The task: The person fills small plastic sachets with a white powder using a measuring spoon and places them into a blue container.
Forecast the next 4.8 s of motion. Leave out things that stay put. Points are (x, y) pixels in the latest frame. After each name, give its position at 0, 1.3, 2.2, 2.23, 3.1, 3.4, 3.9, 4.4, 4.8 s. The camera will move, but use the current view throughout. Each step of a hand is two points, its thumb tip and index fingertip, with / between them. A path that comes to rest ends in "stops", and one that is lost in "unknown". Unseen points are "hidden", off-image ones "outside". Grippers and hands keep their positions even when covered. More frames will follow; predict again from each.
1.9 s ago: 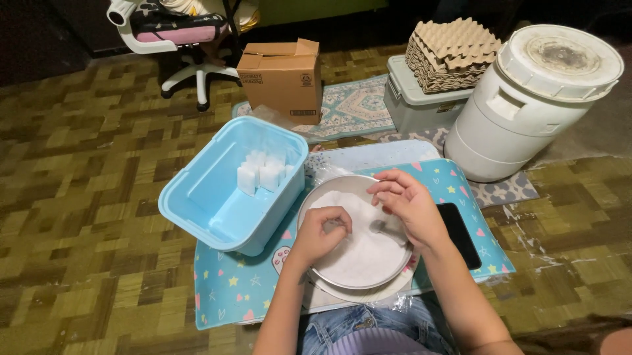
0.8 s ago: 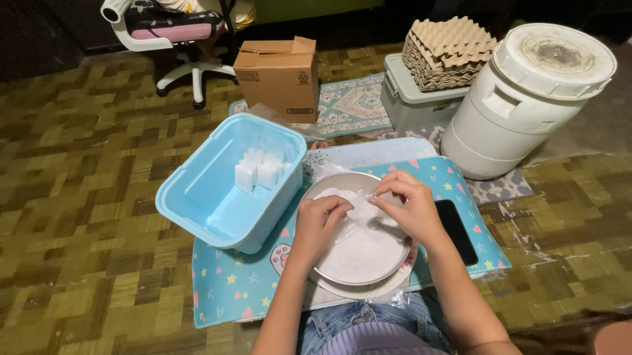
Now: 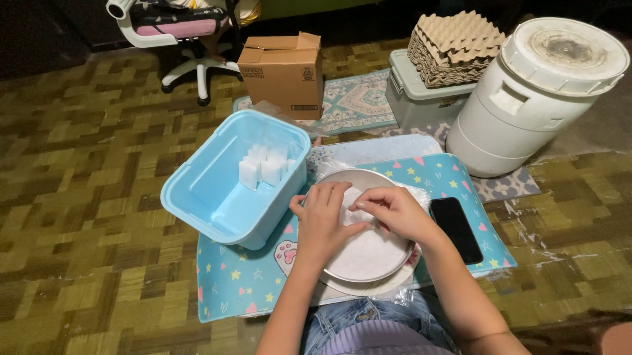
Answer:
gray plastic measuring spoon: hidden (392, 226) (373, 207) (373, 207) (402, 207) (402, 201) (389, 190) (363, 203) (389, 177)
left hand: (365, 226)/(350, 188) (357, 221)/(352, 203) (357, 210)/(346, 193) (357, 211)/(346, 195) (358, 217)/(348, 201) (359, 218)/(349, 201) (358, 217)/(349, 202) (358, 221)/(352, 201) (354, 220)/(348, 202)
right hand: (361, 203)/(354, 213) (409, 236)/(400, 226) (365, 204)/(359, 203) (367, 205)/(362, 205) (417, 177)/(411, 183) (423, 175)/(417, 180) (424, 173)/(418, 177) (379, 190)/(370, 192) (416, 175)/(406, 176)

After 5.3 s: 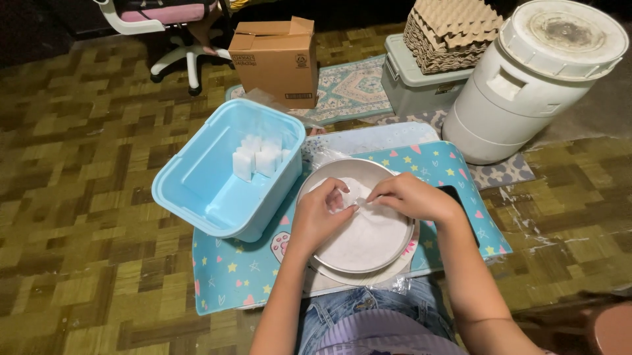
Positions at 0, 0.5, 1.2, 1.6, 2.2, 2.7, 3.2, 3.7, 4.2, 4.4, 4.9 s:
gray plastic measuring spoon: (370, 200) (393, 198) (400, 189) (395, 180) (363, 194) (381, 168) (373, 202) (392, 201) (399, 190) (397, 180) (351, 200)
right hand: (376, 199)/(368, 202) (405, 167)/(396, 178) (421, 157)/(414, 168) (428, 154)/(417, 164) (388, 172)/(381, 180) (407, 158)/(397, 163) (376, 199)/(372, 201) (406, 171)/(399, 184) (420, 159)/(412, 172) (428, 152)/(417, 164) (366, 199)/(360, 201)

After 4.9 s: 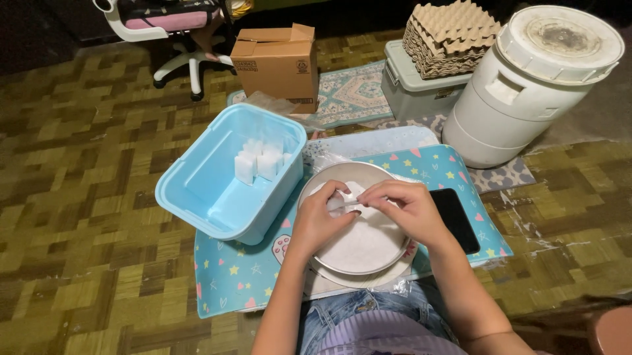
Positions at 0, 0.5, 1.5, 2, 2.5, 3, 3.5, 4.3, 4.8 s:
gray plastic measuring spoon: (353, 201) (361, 185) (399, 195) (397, 185) (353, 204) (361, 187) (386, 210) (401, 196) (386, 180)
right hand: (367, 200)/(361, 202) (364, 186)/(359, 183) (420, 163)/(413, 175) (427, 158)/(417, 170) (364, 207)/(361, 208) (362, 192)/(358, 187) (391, 199)/(389, 202) (419, 164)/(414, 178) (418, 153)/(410, 164)

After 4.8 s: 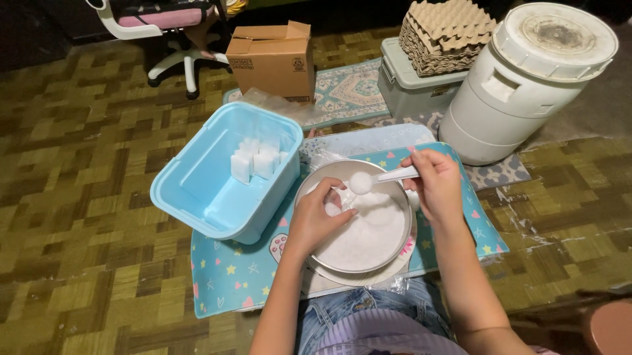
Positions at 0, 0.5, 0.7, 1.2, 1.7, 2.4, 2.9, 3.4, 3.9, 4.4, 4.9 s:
gray plastic measuring spoon: (382, 177) (357, 193) (384, 173) (371, 209) (378, 214) stops
clear plastic sachet: (340, 201) (338, 201) (339, 199) (342, 197) (341, 192) (346, 190) (341, 197) (342, 196) (345, 197) stops
left hand: (353, 214)/(344, 188) (352, 213)/(341, 186) (352, 212)/(340, 186) (353, 211)/(339, 182) (357, 213)/(336, 170) (355, 214)/(350, 199) (345, 211)/(343, 205) (357, 213)/(351, 195) (356, 215)/(349, 199) (350, 219)/(345, 204) (348, 217)/(347, 206)
right hand: (414, 150)/(406, 161) (377, 195)/(373, 198) (402, 171)/(401, 177) (357, 205)/(361, 198) (345, 184)/(344, 183) (403, 83)/(398, 82) (339, 196)/(335, 187) (337, 193)/(334, 183) (332, 208)/(330, 190) (330, 205)/(324, 193) (330, 203)/(322, 194)

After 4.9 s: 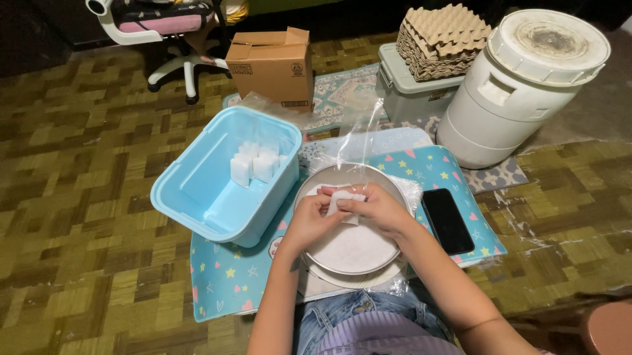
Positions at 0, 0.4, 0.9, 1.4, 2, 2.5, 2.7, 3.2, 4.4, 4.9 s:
clear plastic sachet: (346, 201) (346, 201) (345, 203) (343, 202) (343, 202) (344, 200) (344, 199) (327, 184) (238, 173) (240, 177)
left hand: (347, 218)/(346, 208) (345, 210)/(347, 207) (357, 223)/(351, 205) (350, 219)/(347, 206) (346, 215)/(346, 202) (346, 211)/(343, 199) (349, 212)/(346, 199) (339, 196)/(339, 182) (337, 211)/(338, 198) (332, 212)/(334, 199)
right hand: (330, 204)/(322, 195) (334, 196)/(324, 194) (335, 198)/(325, 190) (331, 205)/(324, 191) (336, 203)/(327, 189) (373, 133)/(352, 130) (385, 109)/(364, 108) (346, 77)/(327, 83) (243, 104)/(236, 113) (252, 100)/(246, 105)

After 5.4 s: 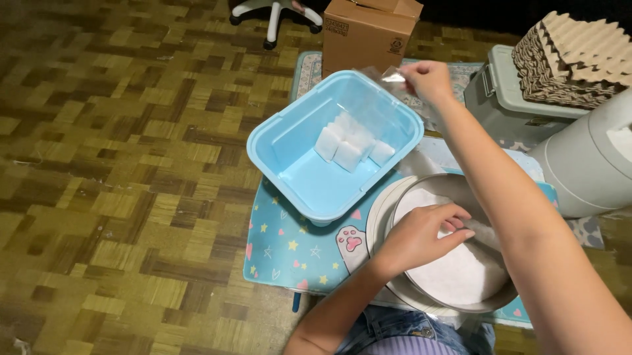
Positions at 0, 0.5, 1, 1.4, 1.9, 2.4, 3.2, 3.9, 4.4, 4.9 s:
clear plastic sachet: hidden hidden hidden hidden hidden (469, 160) (482, 228) (479, 242) (473, 246) (473, 250)
left hand: (469, 233)/(468, 222) (468, 235)/(472, 219) (475, 234)/(468, 232) (473, 238)/(472, 233) (472, 239)/(474, 234) (477, 236)/(477, 228) (480, 220)/(477, 219) (477, 231)/(473, 219) (473, 232)/(469, 231) (478, 236)/(474, 228)
right hand: (402, 70)/(399, 73) (407, 100)/(407, 102) (458, 181)/(453, 178) (462, 180)/(459, 180) (464, 178)/(461, 184) (490, 172)/(484, 171) (479, 249)/(475, 233) (505, 213)/(508, 212) (508, 213)/(506, 210) (491, 237)/(491, 230)

